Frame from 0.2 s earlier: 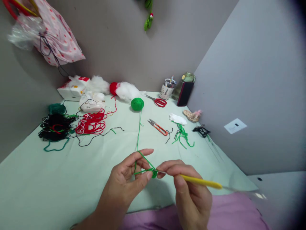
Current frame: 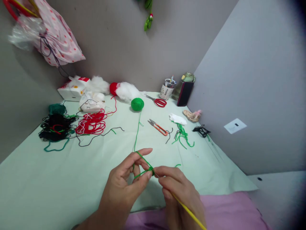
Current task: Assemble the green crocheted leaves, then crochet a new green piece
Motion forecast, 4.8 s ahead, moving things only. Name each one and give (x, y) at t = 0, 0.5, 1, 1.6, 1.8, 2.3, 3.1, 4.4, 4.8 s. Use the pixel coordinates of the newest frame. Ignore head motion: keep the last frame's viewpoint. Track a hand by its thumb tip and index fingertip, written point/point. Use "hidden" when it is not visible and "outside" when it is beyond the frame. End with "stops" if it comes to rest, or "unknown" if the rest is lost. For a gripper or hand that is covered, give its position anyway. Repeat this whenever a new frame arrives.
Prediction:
yellow-handled crochet hook: (192, 215) (203, 191) (190, 198) (192, 168) (189, 175) (191, 174) (200, 216) (188, 170) (189, 172)
left hand: (152, 168)/(150, 151) (152, 162)/(153, 149) (154, 162)/(156, 154) (152, 165)/(153, 154) (158, 170)/(158, 159) (156, 169)/(154, 154) (152, 173)/(154, 158) (157, 169)/(153, 151) (155, 167)/(150, 145)
right hand: (166, 186)/(157, 183) (174, 178)/(163, 173) (166, 178)/(156, 172) (176, 166)/(166, 170) (167, 169)/(159, 169) (170, 169)/(162, 171) (166, 187)/(155, 184) (170, 165)/(162, 166) (169, 167)/(161, 169)

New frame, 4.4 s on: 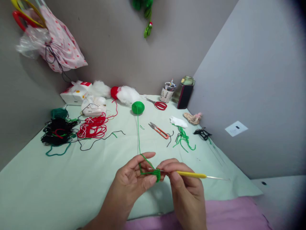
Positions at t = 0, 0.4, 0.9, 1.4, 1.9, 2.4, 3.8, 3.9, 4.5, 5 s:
yellow-handled crochet hook: (190, 174) (191, 177) (187, 167) (184, 164) (189, 169) (199, 212) (192, 185) (193, 183) (191, 175) (204, 185)
small green crochet piece: (157, 175) (156, 175) (156, 180) (154, 182) (158, 179) stops
left hand: (159, 173)/(155, 155) (157, 172)/(151, 149) (159, 175)/(160, 161) (156, 177)/(162, 163) (158, 175)/(155, 156) (156, 176)/(150, 154) (160, 172)/(156, 151) (160, 171)/(158, 152) (159, 176)/(154, 155) (155, 174)/(154, 156)
right hand: (172, 169)/(164, 171) (171, 172)/(163, 174) (175, 166)/(168, 173) (178, 164)/(173, 173) (178, 166)/(170, 173) (167, 188)/(157, 183) (168, 175)/(159, 175) (171, 175)/(162, 175) (173, 171)/(164, 173) (177, 179)/(166, 179)

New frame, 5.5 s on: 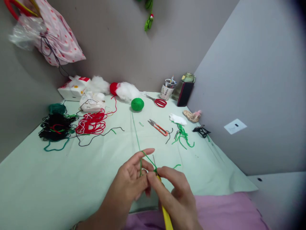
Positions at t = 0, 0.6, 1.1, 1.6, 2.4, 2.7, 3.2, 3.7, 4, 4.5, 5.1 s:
yellow-handled crochet hook: (166, 213) (171, 214) (193, 175) (202, 183) (195, 207) (195, 176) (189, 190) (187, 173) (186, 164) (202, 200) (194, 185)
left hand: (157, 168)/(154, 151) (157, 165)/(158, 152) (158, 171)/(155, 151) (154, 170)/(154, 155) (152, 164)/(154, 151) (151, 164)/(150, 146) (157, 168)/(154, 151) (159, 170)/(158, 154) (155, 168)/(156, 155) (154, 171)/(155, 155) (159, 170)/(158, 155)
right hand: (156, 184)/(147, 178) (157, 183)/(151, 173) (173, 169)/(164, 170) (177, 177)/(165, 176) (165, 184)/(157, 176) (177, 170)/(168, 172) (162, 176)/(154, 172) (168, 167)/(160, 167) (178, 163)/(167, 166) (172, 184)/(163, 177) (167, 173)/(157, 170)

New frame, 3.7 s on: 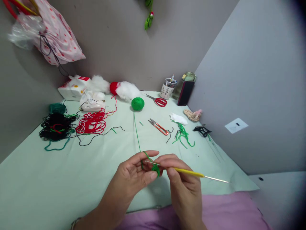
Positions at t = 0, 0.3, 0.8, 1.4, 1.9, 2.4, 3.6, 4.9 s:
yellow-handled crochet hook: (188, 172) (187, 163) (203, 199) (195, 184) (193, 174) (191, 165) (194, 181) (187, 175)
left hand: (159, 170)/(158, 153) (155, 167)/(157, 154) (155, 170)/(155, 155) (159, 169)/(158, 154) (156, 167)/(156, 153) (153, 166)/(155, 153) (156, 168)/(155, 152) (159, 172)/(159, 157)
right hand: (169, 166)/(161, 166) (178, 162)/(168, 165) (173, 183)/(164, 177) (167, 173)/(158, 170) (175, 167)/(165, 168) (180, 164)/(168, 166) (170, 171)/(160, 170) (170, 169)/(161, 168)

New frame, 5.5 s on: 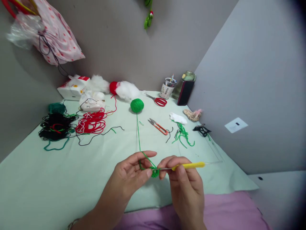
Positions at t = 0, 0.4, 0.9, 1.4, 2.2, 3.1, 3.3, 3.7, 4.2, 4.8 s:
yellow-handled crochet hook: (188, 165) (200, 175) (193, 216) (201, 194) (197, 186) (190, 176) (169, 211) (178, 203) (189, 176) (189, 165)
small green crochet piece: (155, 172) (155, 173) (153, 170) (150, 171) (152, 172) (152, 169) (153, 165) (154, 171) (155, 174) (155, 173)
left hand: (154, 167)/(155, 155) (154, 170)/(154, 157) (152, 169)/(153, 158) (154, 164)/(154, 149) (158, 174)/(154, 151) (157, 169)/(157, 155) (156, 164)/(154, 149) (154, 162)/(155, 149) (158, 171)/(152, 144) (155, 170)/(150, 145)
right hand: (179, 164)/(168, 167) (181, 171)/(169, 172) (167, 187)/(158, 181) (172, 180)/(164, 174) (173, 176)/(161, 174) (170, 169)/(160, 168) (157, 177)/(153, 169) (162, 173)/(154, 169) (167, 170)/(158, 169) (177, 164)/(167, 166)

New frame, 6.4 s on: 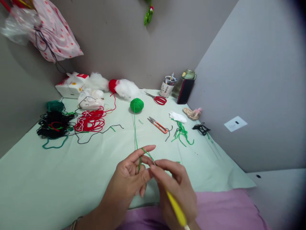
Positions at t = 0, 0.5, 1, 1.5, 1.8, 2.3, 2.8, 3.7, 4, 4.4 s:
yellow-handled crochet hook: (176, 208) (191, 174) (201, 177) (169, 213) (193, 181) (200, 176) (192, 166) (192, 186) (177, 209) (190, 176)
small green crochet piece: (154, 165) (156, 170) (153, 172) (155, 170) (154, 170) (150, 167) (155, 172) (153, 170) stops
left hand: (157, 165)/(155, 148) (158, 170)/(156, 150) (152, 165)/(153, 152) (155, 165)/(157, 150) (160, 169)/(160, 156) (152, 162)/(155, 153) (154, 166)/(154, 151) (157, 167)/(157, 153) (154, 162)/(157, 152) (156, 166)/(154, 148)
right hand: (158, 174)/(153, 168) (168, 165)/(161, 166) (177, 172)/(166, 171) (159, 181)/(152, 176) (169, 171)/(160, 170) (179, 169)/(171, 169) (179, 166)/(167, 168) (168, 174)/(159, 170) (158, 181)/(152, 171) (167, 169)/(158, 168)

